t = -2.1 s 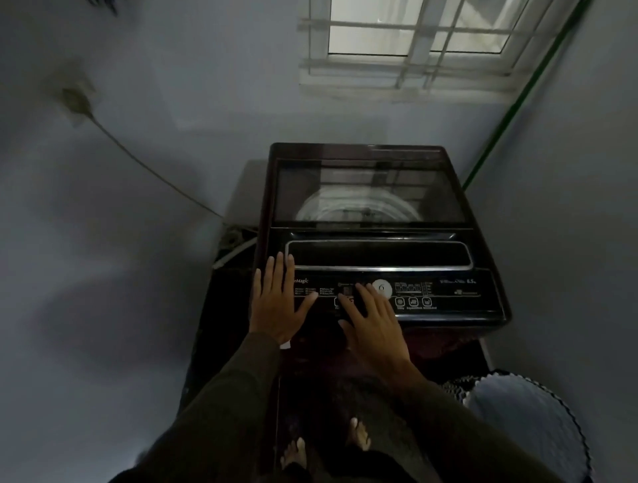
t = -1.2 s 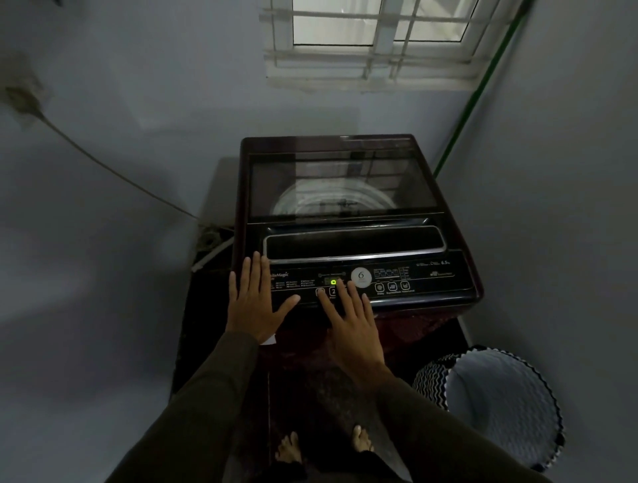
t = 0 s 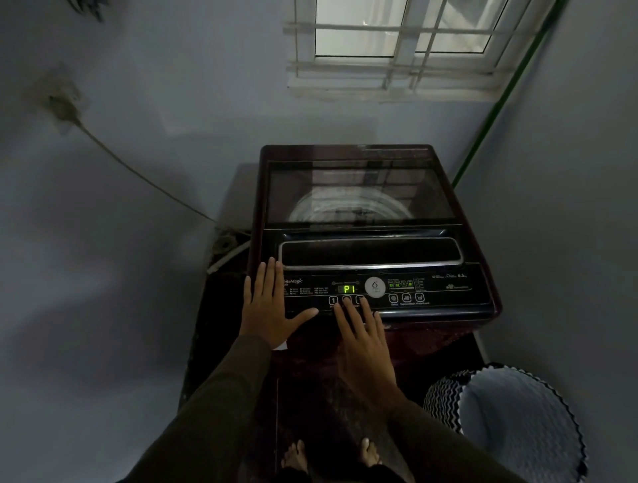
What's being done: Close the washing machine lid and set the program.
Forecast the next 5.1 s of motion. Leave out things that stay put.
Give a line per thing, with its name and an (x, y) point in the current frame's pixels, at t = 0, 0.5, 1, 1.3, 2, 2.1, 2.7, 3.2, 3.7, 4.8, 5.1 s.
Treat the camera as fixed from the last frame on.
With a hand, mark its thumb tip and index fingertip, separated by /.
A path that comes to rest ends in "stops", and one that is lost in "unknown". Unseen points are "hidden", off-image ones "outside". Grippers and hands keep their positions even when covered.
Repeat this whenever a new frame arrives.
right hand: (342, 350)/(340, 306) (342, 352)/(340, 305) (342, 351)/(339, 303) (343, 356)/(340, 305) (343, 358)/(339, 306) (341, 358)/(339, 306) (340, 358)/(340, 306) (341, 361)/(339, 306) (338, 364)/(340, 306) (335, 367)/(340, 308) (334, 373)/(341, 309)

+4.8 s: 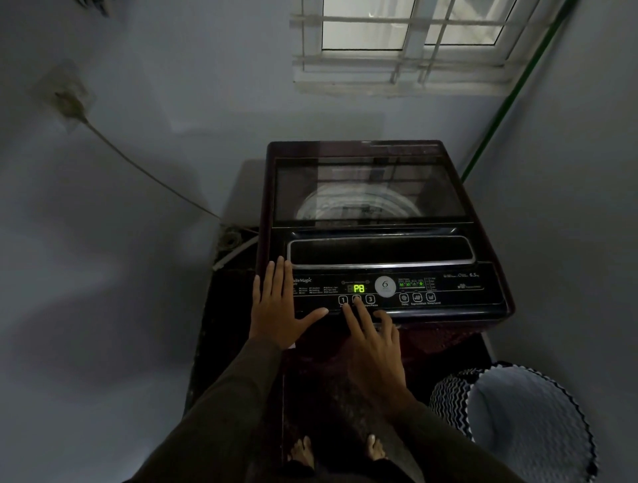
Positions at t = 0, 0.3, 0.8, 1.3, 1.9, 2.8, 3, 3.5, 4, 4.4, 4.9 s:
right hand: (345, 367)/(350, 308) (344, 373)/(351, 309) (352, 371)/(351, 309) (350, 369)/(350, 308) (371, 348)/(376, 301) (377, 340)/(376, 295) (377, 340)/(376, 296) (383, 346)/(383, 297) (372, 338)/(373, 294) (374, 339)/(373, 293) (381, 339)/(386, 295)

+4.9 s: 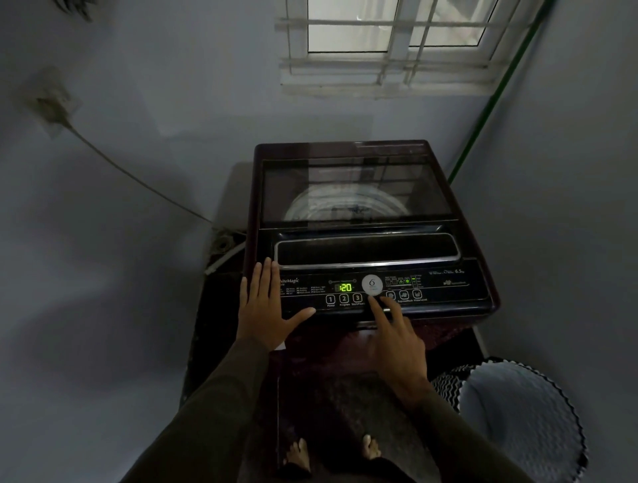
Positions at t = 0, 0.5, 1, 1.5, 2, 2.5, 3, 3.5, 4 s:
right hand: (368, 337)/(373, 292) (390, 336)/(396, 292) (391, 335)/(396, 292) (396, 344)/(396, 295) (399, 346)/(397, 294) (408, 340)/(416, 294) (413, 336)/(419, 293) (354, 333)/(359, 295) (359, 329)/(356, 294)

